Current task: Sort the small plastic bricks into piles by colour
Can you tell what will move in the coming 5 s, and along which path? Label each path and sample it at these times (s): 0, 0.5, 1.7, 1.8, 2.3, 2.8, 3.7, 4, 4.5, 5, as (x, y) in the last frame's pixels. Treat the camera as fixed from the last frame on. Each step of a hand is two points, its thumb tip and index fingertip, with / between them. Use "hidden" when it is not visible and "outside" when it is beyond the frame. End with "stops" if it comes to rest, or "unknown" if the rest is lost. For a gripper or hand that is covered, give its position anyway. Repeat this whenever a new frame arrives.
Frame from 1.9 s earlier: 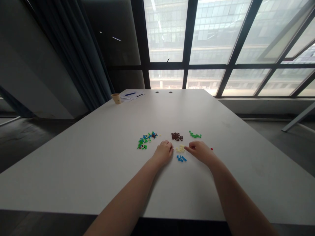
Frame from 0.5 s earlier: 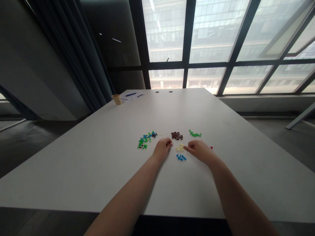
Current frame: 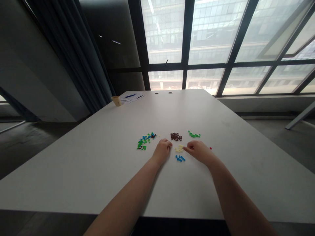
left hand: (169, 146)/(173, 147) (174, 149)/(177, 149) (174, 148)/(175, 150) (174, 148)/(174, 150) (174, 148)/(174, 150) (174, 147)/(174, 149) (172, 149)/(176, 149) (173, 148)/(179, 147) (145, 142)/(147, 142) (157, 138)/(159, 139)

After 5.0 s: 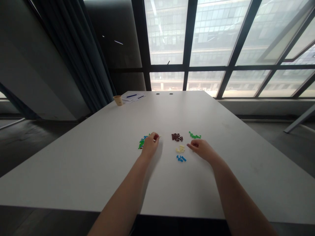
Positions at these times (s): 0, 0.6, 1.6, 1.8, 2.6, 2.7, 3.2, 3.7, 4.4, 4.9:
tiny yellow brick: hidden (183, 146) (200, 149) (203, 149) stops
long green brick: hidden hidden hidden hidden (174, 142) (176, 143) (176, 144) (177, 145) (200, 140) (199, 139)
left hand: (159, 138)/(160, 139) (177, 148)/(177, 146) (150, 143)/(150, 140) (148, 142)/(150, 141) (174, 142)/(171, 141) (174, 143)/(172, 142) (174, 140)/(180, 145) (174, 140)/(181, 145) (152, 145)/(151, 142) (149, 145)/(152, 144)
right hand: (188, 144)/(195, 150) (184, 146)/(185, 148) (198, 138)/(197, 139) (201, 134)/(200, 134) (177, 146)/(176, 142) (177, 146)/(176, 142) (178, 144)/(176, 143) (177, 145)/(176, 144) (204, 140)/(202, 140) (203, 137)/(202, 137)

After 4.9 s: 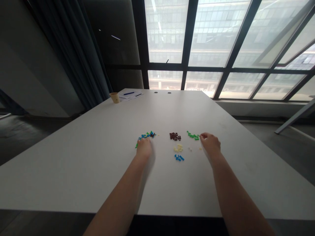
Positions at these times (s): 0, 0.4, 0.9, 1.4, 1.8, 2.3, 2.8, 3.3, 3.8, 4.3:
green brick: hidden hidden hidden (173, 146) (173, 146) (196, 139) (196, 138) hidden hidden hidden
left hand: (146, 144)/(150, 143) (145, 143)/(148, 141) (160, 139)/(160, 138) (171, 145)/(174, 141) (173, 145)/(175, 142) (147, 143)/(148, 141) (145, 144)/(148, 145) (144, 143)/(147, 142) (165, 139)/(163, 136) (173, 143)/(172, 139)
right hand: (201, 136)/(200, 136) (200, 135)/(198, 134) (195, 135)/(193, 135) (186, 138)/(183, 138) (175, 147)/(174, 146) (198, 140)/(198, 140) (197, 137)/(198, 138) (196, 137)/(196, 138) (187, 138)/(185, 139) (176, 143)/(175, 141)

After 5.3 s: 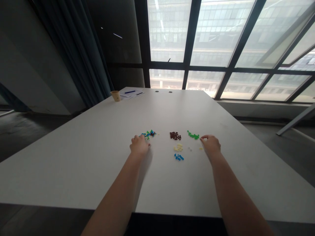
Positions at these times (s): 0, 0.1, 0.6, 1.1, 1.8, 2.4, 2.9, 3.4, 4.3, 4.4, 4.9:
small green brick: hidden hidden hidden hidden hidden (175, 143) (174, 142) (198, 138) (198, 138) hidden hidden
left hand: (149, 144)/(145, 140) (147, 146)/(142, 141) (144, 144)/(147, 142) (160, 137)/(158, 135) (174, 141)/(170, 138) (174, 142)/(173, 140) (174, 142)/(173, 140) (144, 144)/(146, 142) (144, 141)/(148, 141) (146, 139)/(150, 139) (142, 141)/(146, 139)
right hand: (201, 138)/(201, 139) (201, 139)/(201, 139) (199, 136)/(198, 136) (190, 136)/(188, 136) (174, 143)/(171, 142) (174, 143)/(172, 141) (175, 142)/(173, 140) (204, 138)/(203, 138) (202, 134)/(200, 131) (200, 134)/(198, 132) (197, 134)/(195, 133)

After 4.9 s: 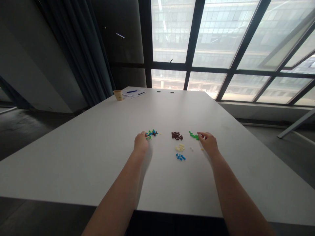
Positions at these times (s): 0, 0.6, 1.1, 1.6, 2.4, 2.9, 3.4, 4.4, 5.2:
small brown brick: hidden hidden (160, 135) (174, 138) (188, 131) (182, 136) (182, 136) hidden hidden
left hand: (145, 140)/(148, 138) (146, 137)/(149, 136) (160, 136)/(159, 134) (173, 140)/(172, 137) (161, 135)/(164, 134) (164, 140)/(168, 138) (151, 134)/(154, 133) (179, 143)/(179, 144) (177, 141)/(177, 141)
right hand: (199, 135)/(197, 133) (198, 135)/(196, 135) (195, 135)/(193, 136) (178, 142)/(175, 139) (188, 132)/(187, 131) (184, 135)/(183, 134) (187, 135)/(186, 138) (185, 142)/(184, 144) (183, 144)/(181, 142)

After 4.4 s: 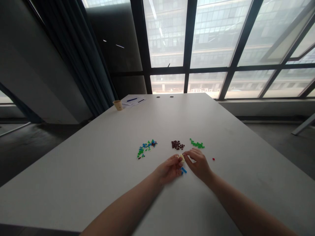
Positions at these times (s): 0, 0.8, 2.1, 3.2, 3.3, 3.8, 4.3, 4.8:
tiny dark brick: hidden hidden hidden (176, 152) (176, 154) (181, 153) (182, 142) hidden
left hand: (178, 158)/(179, 158) (176, 154)/(177, 155) (153, 147)/(158, 146) (174, 156)/(172, 147) (174, 156)/(174, 148) (168, 152)/(171, 145) (155, 147)/(157, 148) (155, 147)/(156, 148)
right hand: (185, 156)/(184, 158) (183, 158)/(180, 156) (193, 149)/(191, 150) (184, 155)/(181, 154) (182, 157)/(178, 154) (182, 155)/(180, 154) (183, 142)/(182, 143) (185, 140)/(185, 141)

